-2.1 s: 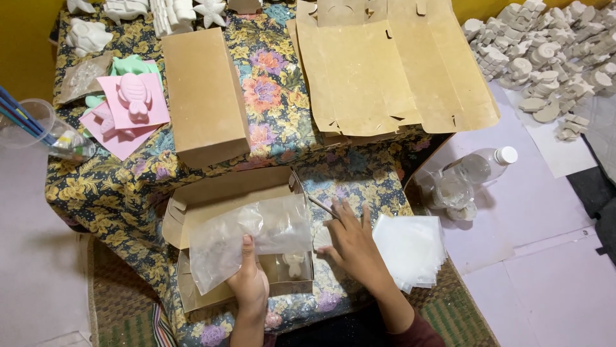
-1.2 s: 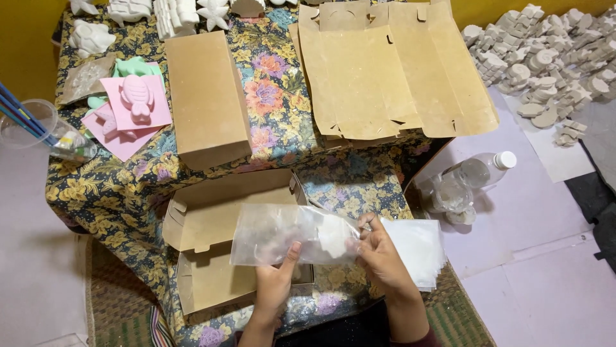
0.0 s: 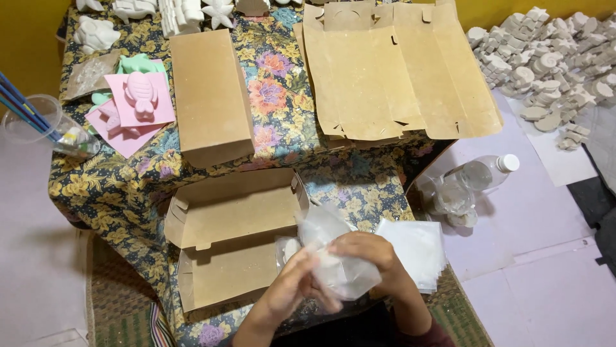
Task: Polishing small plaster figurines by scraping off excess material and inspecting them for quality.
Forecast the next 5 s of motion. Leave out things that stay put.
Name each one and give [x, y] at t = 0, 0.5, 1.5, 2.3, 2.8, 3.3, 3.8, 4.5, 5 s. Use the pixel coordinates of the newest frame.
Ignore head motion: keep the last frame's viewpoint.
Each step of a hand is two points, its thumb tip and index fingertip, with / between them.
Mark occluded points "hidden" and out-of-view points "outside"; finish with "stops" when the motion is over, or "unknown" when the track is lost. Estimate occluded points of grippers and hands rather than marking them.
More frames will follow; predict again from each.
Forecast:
clear plastic bag: [335, 253] [339, 260] [342, 246] [328, 227] [310, 216] [369, 227] [369, 227] [372, 218] [362, 208]
rounded white plaster figurine: [327, 262] [336, 254] [333, 249] [325, 246] [326, 249] [339, 243] [340, 232] [332, 237] [332, 236]
left hand: [316, 257]/[335, 243] [326, 251]/[329, 243] [335, 259]/[339, 261] [305, 235]/[321, 228] [292, 236]/[306, 246] [328, 254]/[328, 246] [341, 257]/[330, 258] [329, 248]/[328, 230] [316, 243]/[325, 235]
right hand: [335, 275]/[331, 253] [351, 244]/[334, 236] [348, 217]/[343, 210] [340, 233]/[339, 228] [335, 252]/[330, 240] [351, 248]/[350, 251] [349, 239]/[342, 220] [369, 229]/[357, 234] [362, 218]/[350, 220]

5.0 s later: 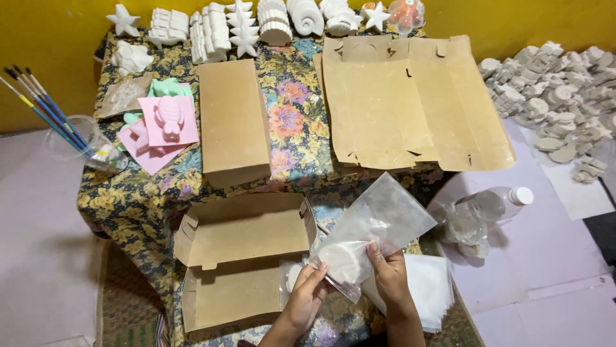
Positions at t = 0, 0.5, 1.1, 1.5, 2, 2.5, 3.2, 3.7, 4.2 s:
clear plastic bag: [371, 234] [367, 232] [361, 237] [327, 225] [338, 256] [343, 252] [344, 239] [342, 258] [338, 255]
rounded white plaster figurine: [340, 261] [336, 263] [343, 271] [343, 243] [335, 261] [340, 260] [345, 258] hidden hidden
left hand: [324, 267]/[333, 259] [313, 264]/[329, 259] [339, 270]/[345, 264] [323, 251]/[327, 251] [326, 241]/[330, 239] [330, 261]/[339, 238] [335, 264]/[301, 221] [314, 267]/[319, 259] [332, 261]/[320, 243]
right hand: [371, 244]/[359, 246] [368, 242]/[357, 240] [361, 250]/[354, 250] [365, 246]/[362, 249] [353, 256]/[353, 265] [342, 285]/[329, 272] [365, 260]/[390, 224] [369, 261]/[363, 262] [361, 255]/[369, 242]

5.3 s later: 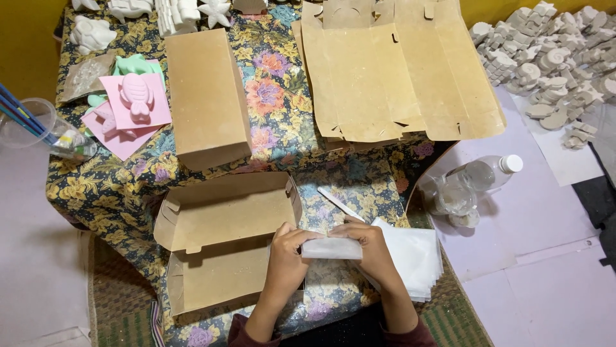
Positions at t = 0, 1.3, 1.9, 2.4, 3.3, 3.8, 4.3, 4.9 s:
clear plastic bag: [331, 249] [326, 233] [329, 239] [331, 246] [323, 251] [325, 252] [328, 247] [297, 255]
rounded white plaster figurine: hidden [326, 241] hidden hidden hidden hidden [329, 251] [295, 255]
left hand: [322, 246]/[324, 235] [305, 228]/[276, 203] [330, 259]/[316, 218] [320, 248]/[323, 239] [314, 243]/[313, 232] [313, 253]/[321, 237] [324, 246]/[307, 221] [297, 262]/[300, 251]
right hand: [329, 249]/[329, 234] [348, 223]/[348, 241] [351, 227]/[362, 247] [348, 244]/[343, 225] [335, 253]/[334, 246] [333, 251]/[336, 246] [341, 248]/[340, 242] [316, 250]/[313, 249]

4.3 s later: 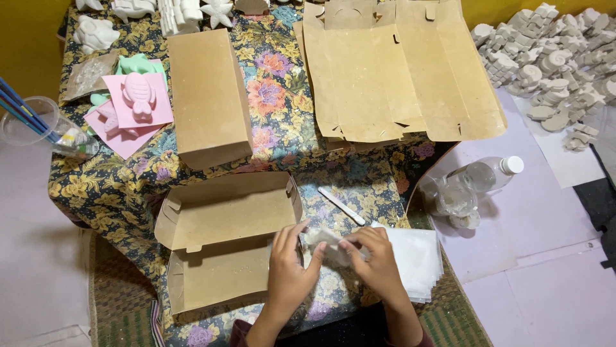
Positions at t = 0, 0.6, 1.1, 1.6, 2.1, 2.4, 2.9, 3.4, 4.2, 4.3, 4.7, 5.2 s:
clear plastic bag: [329, 247] [300, 253] [252, 259] [253, 259] [261, 263] [259, 266] [272, 246] stops
rounded white plaster figurine: [330, 251] [298, 253] [251, 262] [254, 260] [260, 265] [258, 268] [272, 248] stops
white plaster star: [218, 12] [218, 12] [218, 12] [218, 12] [218, 12] [218, 12] [218, 12] [218, 12] [218, 12] [213, 3] [227, 10] [306, 109]
open brown cardboard box with hinged lid: [231, 241] [231, 241] [231, 241] [231, 241] [231, 241] [231, 241] [228, 243] [235, 239] [268, 227] [269, 226] [266, 229] [247, 231]
left hand: [325, 245]/[308, 221] [298, 262]/[301, 250] [239, 259]/[243, 244] [241, 255]/[247, 248] [255, 261]/[248, 253] [245, 265]/[239, 249] [166, 294]/[150, 270] [157, 305]/[176, 260] [211, 275]/[209, 258] stops
right hand: [342, 248]/[341, 242] [317, 249]/[314, 249] [262, 260]/[266, 255] [255, 261]/[264, 261] [264, 276]/[261, 246] [274, 271]/[265, 248] [298, 235]/[304, 204] [316, 279]/[309, 243] [226, 13]/outside outside [232, 2]/outside [298, 129]/[302, 98]

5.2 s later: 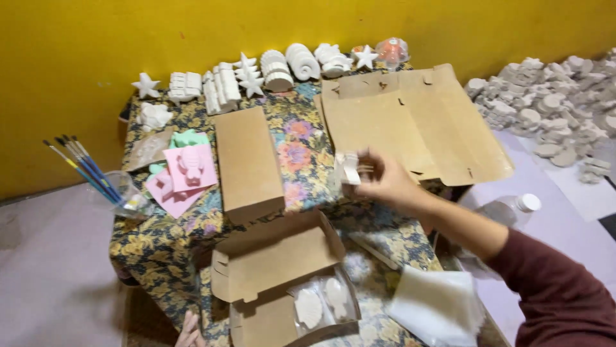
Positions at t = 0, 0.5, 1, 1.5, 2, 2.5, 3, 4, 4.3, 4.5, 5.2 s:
white plaster star: [348, 170] [364, 260] [367, 256] [359, 260] [366, 267] [365, 266] [372, 267] [369, 272] stops
thin white scraping tool: [375, 252] [375, 252] [388, 243] [402, 268] [393, 267] [404, 251] [392, 266] [396, 259] [397, 267] stops
right hand: [346, 192]/[347, 162] [381, 288]/[381, 252] [381, 250]/[385, 245] [403, 266]/[401, 263] [397, 271]/[398, 269] [404, 262]/[408, 255] [396, 273]/[398, 267] [404, 265]/[407, 266] [402, 270]/[405, 267] stops

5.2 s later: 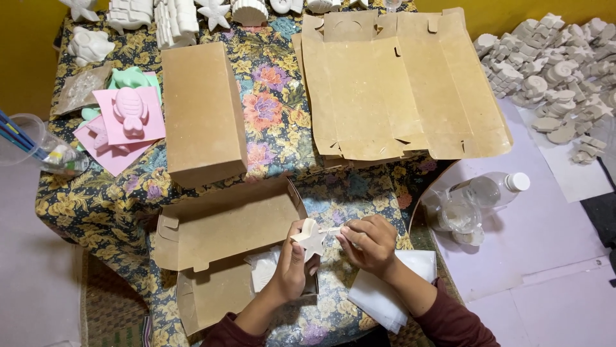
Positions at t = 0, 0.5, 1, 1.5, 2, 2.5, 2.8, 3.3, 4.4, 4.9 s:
white plaster star: [310, 239] [314, 240] [320, 243] [311, 238] [314, 240] [324, 244] [323, 241] [323, 238] [315, 240] [311, 240]
thin white scraping tool: [332, 229] [332, 235] [334, 235] [331, 229] [332, 237] [337, 235] [335, 233] [331, 242] [331, 239] [331, 234]
left hand: [302, 244]/[321, 232] [305, 244]/[324, 232] [308, 243]/[330, 235] [298, 240]/[322, 226] [305, 246]/[325, 231] [313, 245]/[334, 236] [314, 245]/[334, 230] [314, 242]/[334, 228] [304, 247]/[326, 228] [299, 245]/[323, 229]

